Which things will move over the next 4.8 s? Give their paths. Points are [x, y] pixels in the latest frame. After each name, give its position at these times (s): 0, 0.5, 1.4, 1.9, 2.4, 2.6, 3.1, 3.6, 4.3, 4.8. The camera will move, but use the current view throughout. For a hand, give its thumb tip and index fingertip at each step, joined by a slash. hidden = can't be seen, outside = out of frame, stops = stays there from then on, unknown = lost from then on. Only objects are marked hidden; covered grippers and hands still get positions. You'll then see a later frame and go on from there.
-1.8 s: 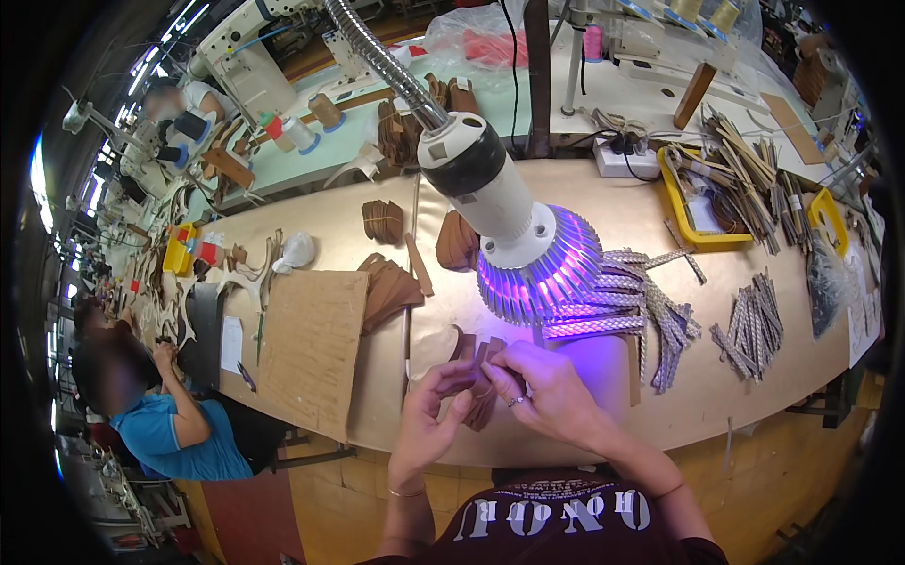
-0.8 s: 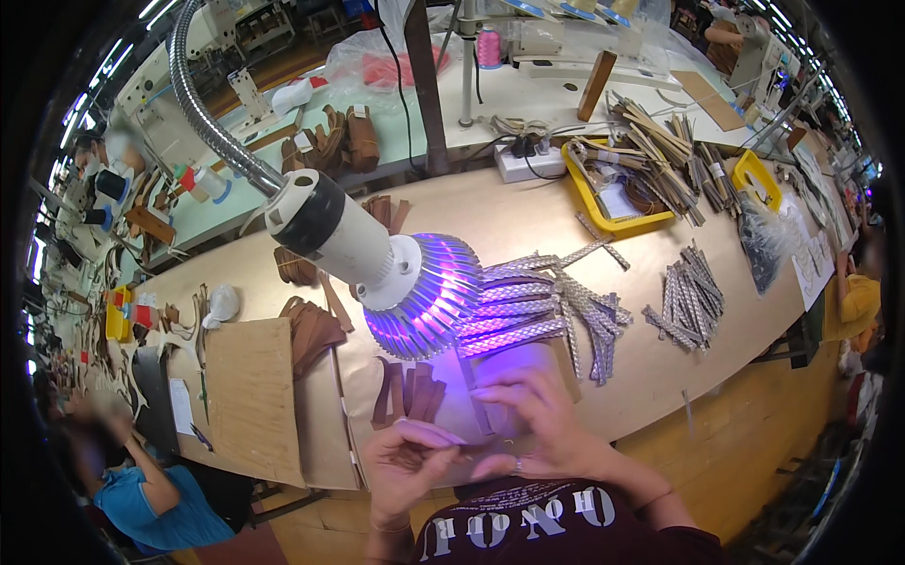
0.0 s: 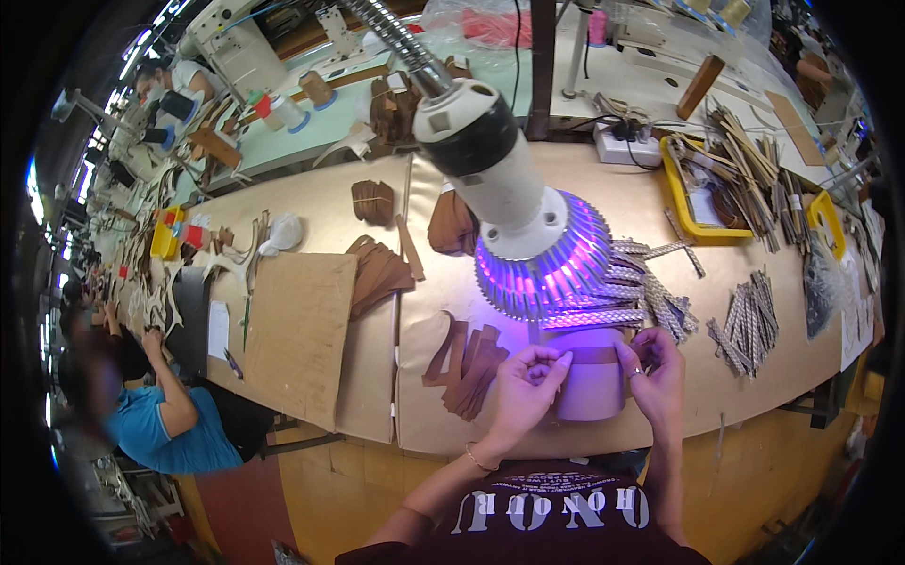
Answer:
brown leather strip: hidden hidden [406, 369] [490, 384] [481, 412] [582, 407] [610, 383] stops
brown leather strip: hidden hidden hidden hidden hidden hidden hidden hidden [558, 484] [586, 432]
left hand: [566, 359]/[561, 357] [483, 360]/[481, 345] [394, 361]/[397, 353] [472, 377]/[470, 370] [455, 400]/[457, 384] [547, 419]/[555, 383] [555, 395]/[553, 364] [486, 328]/[479, 316] [559, 486]/[564, 478] [555, 425]/[562, 409]
right hand: [620, 345]/[632, 348] [608, 378]/[618, 375] [477, 413]/[485, 390] [509, 419]/[501, 389] [511, 420]/[511, 382] [568, 406]/[561, 382] [642, 377]/[644, 368] [649, 371]/[653, 360] [561, 491]/[554, 475] [601, 433]/[610, 413]

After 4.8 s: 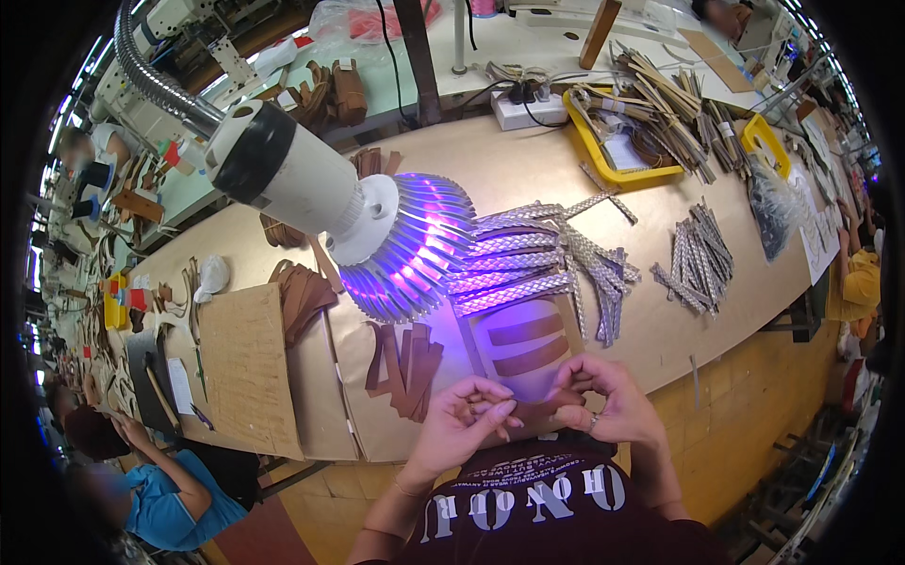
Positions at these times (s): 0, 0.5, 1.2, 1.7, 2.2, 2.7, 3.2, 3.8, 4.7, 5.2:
brown leather strip: [537, 411] [534, 388] [536, 385] [536, 385] [536, 385] [536, 385] [538, 383] [550, 367] stops
silver braided strip: hidden hidden hidden hidden hidden hidden hidden [682, 289] [665, 286] [672, 310]
silver braided strip: hidden hidden hidden hidden hidden hidden hidden hidden [649, 282] [644, 315]
left hand: [505, 410]/[509, 392] [500, 399]/[493, 387] [491, 339]/[485, 334] [481, 333]/[473, 332] [488, 362]/[482, 351] [487, 353]/[482, 348] [501, 389]/[493, 383] [459, 372]/[453, 368] [597, 413]/[609, 404] [639, 328]/[638, 308]
right hand: [552, 410]/[558, 387] [558, 374]/[570, 350] [553, 323]/[560, 320] [552, 316]/[566, 311] [559, 341]/[568, 333] [562, 337]/[570, 330] [565, 370]/[572, 358] [601, 334]/[607, 326] [666, 300]/[678, 292] [653, 334]/[658, 331]

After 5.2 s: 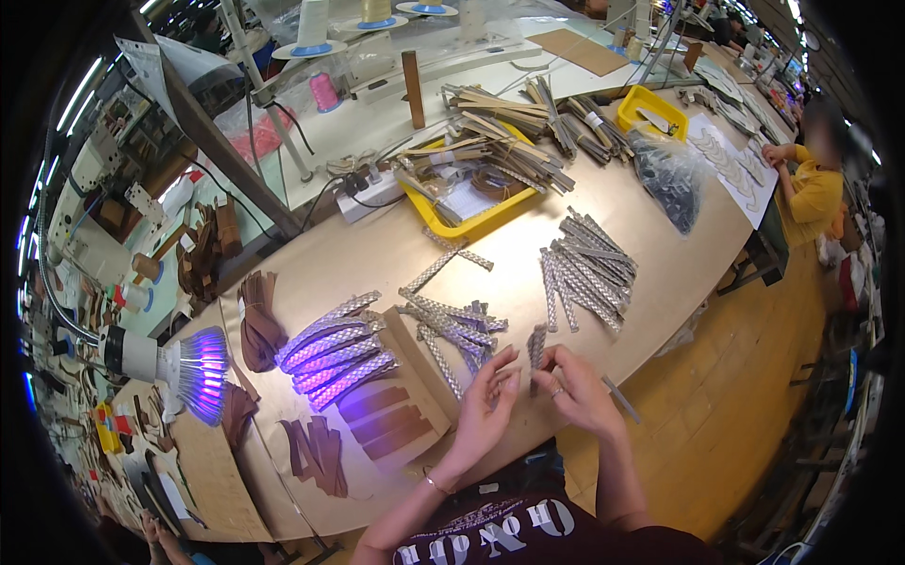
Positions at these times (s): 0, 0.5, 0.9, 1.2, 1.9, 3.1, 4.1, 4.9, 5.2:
silver braided strip: [537, 349] [507, 359] [564, 283] [480, 309] [356, 379] [354, 395] [412, 456] [485, 425] [482, 423]
silver braided strip: [534, 353] [494, 380] [513, 356] [517, 336] stops
left hand: [515, 374]/[514, 353] [485, 362]/[499, 354] [496, 345]/[488, 320] [462, 349]/[436, 309] [351, 372]/[307, 345] [338, 384]/[306, 350] [437, 458]/[417, 416] [509, 431]/[510, 413] [507, 439]/[510, 414]
right hand: [536, 374]/[543, 368] [525, 385]/[524, 386] [582, 305]/[562, 304] [507, 332]/[483, 333] [427, 363]/[397, 398] [427, 422]/[409, 395] [455, 432]/[457, 424] [535, 410]/[537, 402] [528, 402]/[533, 395]

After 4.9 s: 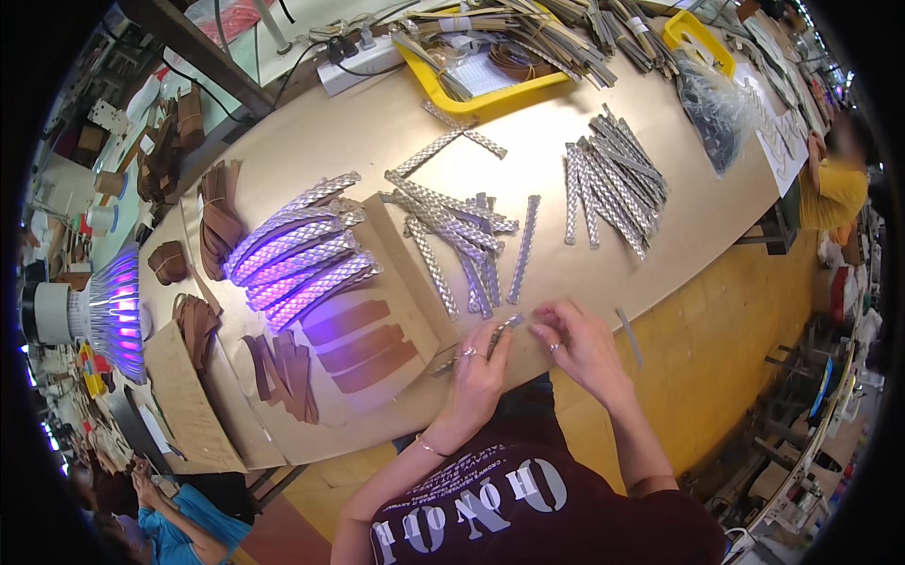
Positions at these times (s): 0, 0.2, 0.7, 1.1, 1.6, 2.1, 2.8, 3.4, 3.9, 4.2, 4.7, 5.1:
left hand: [502, 349]/[507, 330] [499, 358]/[506, 330] [508, 358]/[511, 331] [508, 360]/[512, 329] [514, 358]/[516, 324] [518, 366]/[520, 331] [515, 368]/[516, 334] [515, 374]/[504, 340] [515, 375]/[509, 338] [515, 374]/[502, 334] [518, 366]/[499, 332] [514, 359]/[501, 330]
right hand: [536, 331]/[538, 320] [530, 320]/[536, 312] [543, 327]/[530, 310] [545, 318]/[532, 305] [539, 314]/[529, 299] [534, 324]/[528, 311] [530, 328]/[537, 315] [494, 345]/[507, 340] [525, 314]/[534, 319] [522, 313]/[533, 318] [520, 315]/[530, 320] [525, 312]/[538, 308]

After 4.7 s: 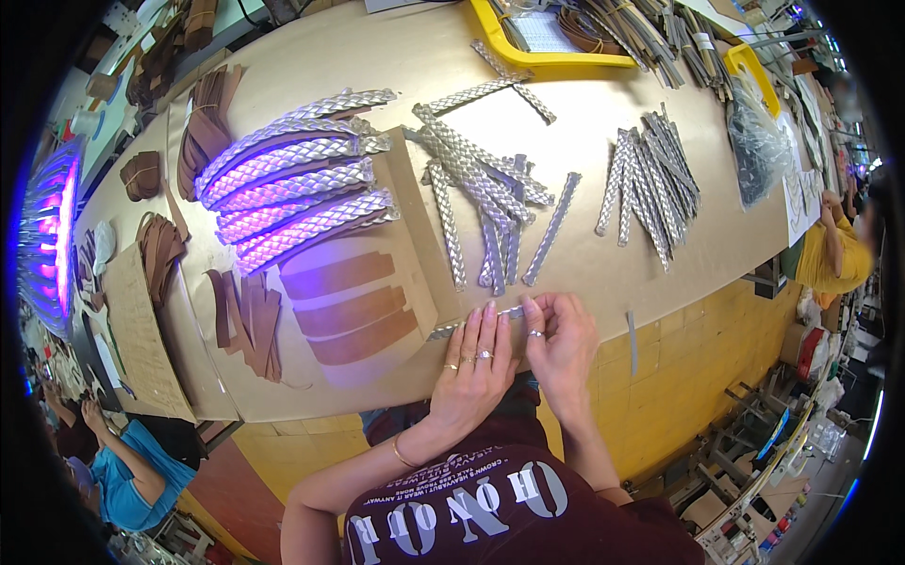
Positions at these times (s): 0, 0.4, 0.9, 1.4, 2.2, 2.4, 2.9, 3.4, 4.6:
silver braided strip: [478, 322] [479, 319] [481, 312] [479, 312] [312, 271] [311, 241] [327, 266] [358, 280] [334, 286]
left hand: [509, 356]/[499, 317] [507, 349]/[500, 315] [512, 344]/[502, 307] [491, 335]/[502, 304] [235, 279]/[247, 230] [254, 281]/[250, 239] [310, 296]/[302, 276] [345, 297]/[333, 276] [303, 313]/[294, 268]
right hand: [525, 303]/[535, 310] [532, 301]/[546, 299] [548, 291]/[563, 281] [532, 309]/[547, 292] [391, 238]/[380, 198] [386, 211]/[377, 177] [370, 284]/[359, 257] [349, 288]/[358, 258] [340, 287]/[348, 250]

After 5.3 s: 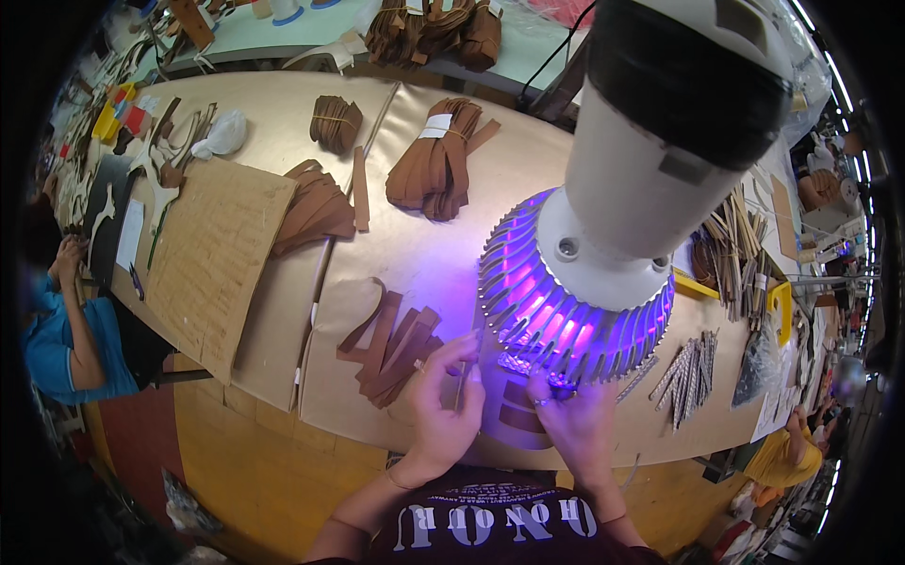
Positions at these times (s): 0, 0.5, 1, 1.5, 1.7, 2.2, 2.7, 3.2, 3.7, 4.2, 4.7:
brown leather strip: hidden hidden hidden hidden hidden hidden hidden hidden hidden [528, 371] [540, 336]
silver braided strip: [534, 371] [548, 376] [538, 367] [528, 368] [523, 367] [526, 359] [532, 359] [536, 360] [527, 360] [525, 361] [540, 321]
left hand: [479, 377]/[477, 349] [502, 401]/[525, 374] [492, 400]/[525, 376] [485, 402]/[514, 375] [484, 401]/[512, 374] [525, 420]/[541, 384] [542, 424]/[546, 375] [546, 423]/[538, 375] [543, 424]/[535, 375] [543, 433]/[535, 383] [483, 390]/[483, 363]
right hand: [535, 370]/[547, 351] [549, 374]/[576, 365] [579, 373]/[599, 384] [563, 368]/[577, 378] [556, 365]/[568, 376] [556, 363]/[565, 377] [566, 360]/[560, 370] [577, 363]/[570, 370] [562, 360]/[557, 368] [561, 366]/[559, 371] [601, 332]/[606, 352]

